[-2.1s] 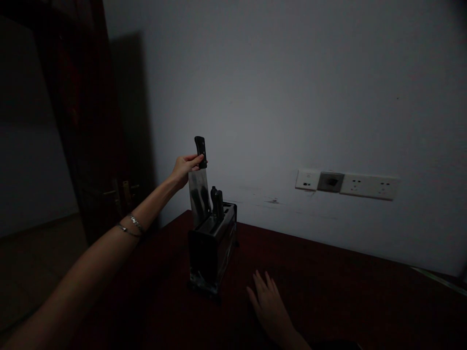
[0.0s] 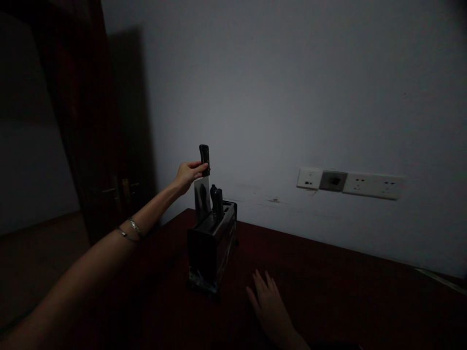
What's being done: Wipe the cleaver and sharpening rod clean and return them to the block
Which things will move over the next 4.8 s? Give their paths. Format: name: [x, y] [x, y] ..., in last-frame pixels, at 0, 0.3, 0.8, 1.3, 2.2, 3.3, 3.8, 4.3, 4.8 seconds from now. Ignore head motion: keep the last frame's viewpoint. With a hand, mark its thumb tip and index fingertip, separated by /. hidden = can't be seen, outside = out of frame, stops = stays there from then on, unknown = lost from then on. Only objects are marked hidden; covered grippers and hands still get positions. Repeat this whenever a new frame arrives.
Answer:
black-handled steel cleaver: [203, 189] [204, 194] [205, 196] [205, 200] stops
black-handled steel cleaver: [220, 203] [220, 203] [220, 203] [220, 203] [219, 200] [215, 192] [219, 154] [278, 187] [316, 263]
left hand: [209, 165]/[208, 165] [208, 180]/[209, 179] [209, 203]/[210, 200] [210, 210]/[210, 208] unknown
right hand: [248, 293]/[249, 279] [247, 293]/[250, 278] [248, 293]/[248, 279] [248, 291]/[252, 276] [217, 207]/[226, 195] [213, 169]/[221, 168] [216, 125]/[227, 122] [273, 163]/[284, 154] [311, 282]/[290, 261]

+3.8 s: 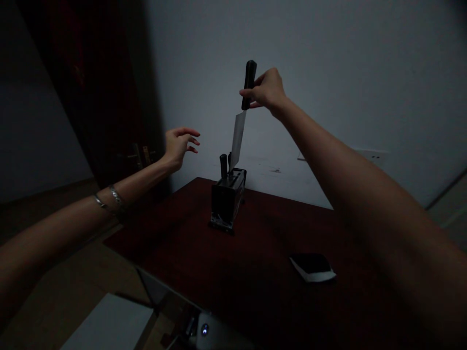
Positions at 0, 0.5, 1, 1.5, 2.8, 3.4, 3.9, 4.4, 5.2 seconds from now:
black-handled steel cleaver: [241, 122] [290, 144] [303, 191] [302, 199] [283, 218] [293, 223] [292, 228] [295, 215] [293, 229]
black and white cleaning cloth: [312, 267] [312, 267] [312, 267] [312, 267] [306, 263] [337, 216] [300, 208] [291, 226] [305, 204]
left hand: [192, 140]/[198, 136] [255, 156]/[263, 173] [291, 189]/[300, 204] [293, 207]/[300, 213] [271, 225]/[273, 233] [278, 231]/[279, 244] [280, 233]/[283, 247] stops
right hand: [239, 94]/[248, 92] [288, 128]/[298, 121] [303, 206]/[292, 195] [296, 226]/[286, 221] [313, 260]/[313, 253] [345, 215]/[342, 214] [308, 221]/[291, 201] [302, 242]/[282, 226] [310, 221]/[295, 201]

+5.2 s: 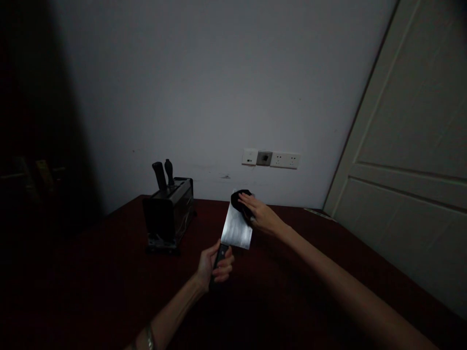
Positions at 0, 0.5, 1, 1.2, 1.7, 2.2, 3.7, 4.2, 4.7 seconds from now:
black-handled steel cleaver: [235, 231] [236, 231] [235, 230] [238, 232] [240, 233] [238, 232] [239, 223] [242, 222] [238, 233]
black and white cleaning cloth: [243, 204] [239, 204] [237, 216] [246, 199] [253, 199] [253, 211] [241, 239] [232, 242] [235, 220]
right hand: [250, 220]/[236, 203] [246, 215]/[232, 201] [248, 228]/[232, 210] [250, 213]/[239, 196] [257, 211]/[246, 195] [259, 228]/[246, 211] [257, 257]/[233, 237] [245, 259]/[224, 240] [243, 230]/[230, 213]

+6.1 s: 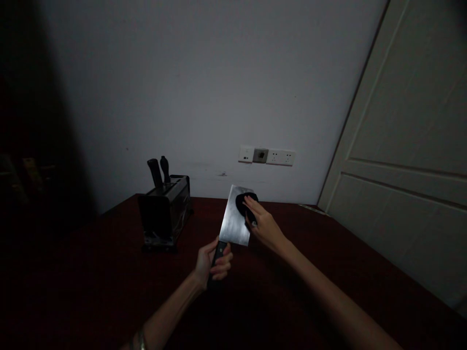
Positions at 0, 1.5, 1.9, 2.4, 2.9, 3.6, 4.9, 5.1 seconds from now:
black-handled steel cleaver: [233, 225] [233, 224] [235, 230] [234, 231] [240, 213] [232, 223] [238, 230] [236, 228]
black and white cleaning cloth: [247, 206] [235, 219] [239, 199] [234, 204] [228, 225] [235, 220] [245, 211] [239, 221]
right hand: [248, 221]/[240, 204] [239, 237]/[227, 222] [241, 208]/[232, 194] [237, 214]/[229, 198] [232, 240]/[220, 222] [241, 233]/[230, 215] [247, 225]/[237, 208] [240, 238]/[229, 218]

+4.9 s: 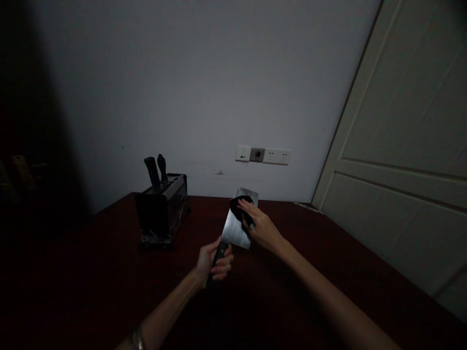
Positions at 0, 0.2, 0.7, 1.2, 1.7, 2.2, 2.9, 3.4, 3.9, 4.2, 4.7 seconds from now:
black-handled steel cleaver: [236, 227] [234, 225] [229, 214] [233, 213] [233, 223] [232, 225] [235, 229] [231, 218] [227, 218] [226, 214] [226, 214]
black and white cleaning cloth: [242, 209] [236, 218] [232, 235] [231, 236] [234, 221] [236, 208] [240, 199] [264, 222] [273, 221] [275, 222] [271, 201]
left hand: [223, 238]/[225, 255] [222, 237]/[224, 253] [217, 233]/[220, 249] [219, 235]/[222, 251] [221, 237]/[224, 253] [222, 237]/[224, 253] [224, 239]/[226, 255] [218, 233]/[225, 248] [222, 234]/[229, 239] [229, 240]/[227, 244] [235, 241]/[227, 244]
right hand: [244, 223]/[235, 206] [237, 235]/[227, 216] [238, 249]/[227, 228] [240, 249]/[226, 231] [241, 237]/[229, 219] [240, 221]/[231, 204] [241, 210]/[234, 194] [262, 225]/[256, 210] [277, 218]/[273, 216] [283, 218]/[276, 216] [273, 198]/[269, 191]

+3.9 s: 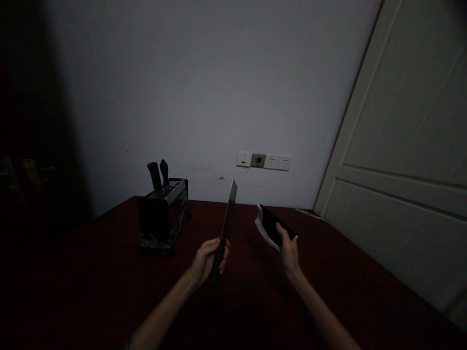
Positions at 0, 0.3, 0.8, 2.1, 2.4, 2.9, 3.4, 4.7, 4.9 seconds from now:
black and white cleaning cloth: [273, 227] [274, 228] [271, 208] [239, 200] [238, 199] [240, 197] [239, 202] [235, 238] [244, 213]
left hand: [221, 240]/[228, 245] [228, 246]/[226, 250] [234, 248]/[226, 250] [234, 252]/[231, 258] [231, 253]/[230, 256] stops
right hand: [277, 224]/[273, 222] [283, 225]/[276, 222] [272, 204]/[268, 197] [246, 216]/[235, 195] [243, 215]/[234, 194] [246, 216]/[234, 195] [243, 223]/[231, 202] [251, 257]/[231, 235] [252, 234]/[238, 213]

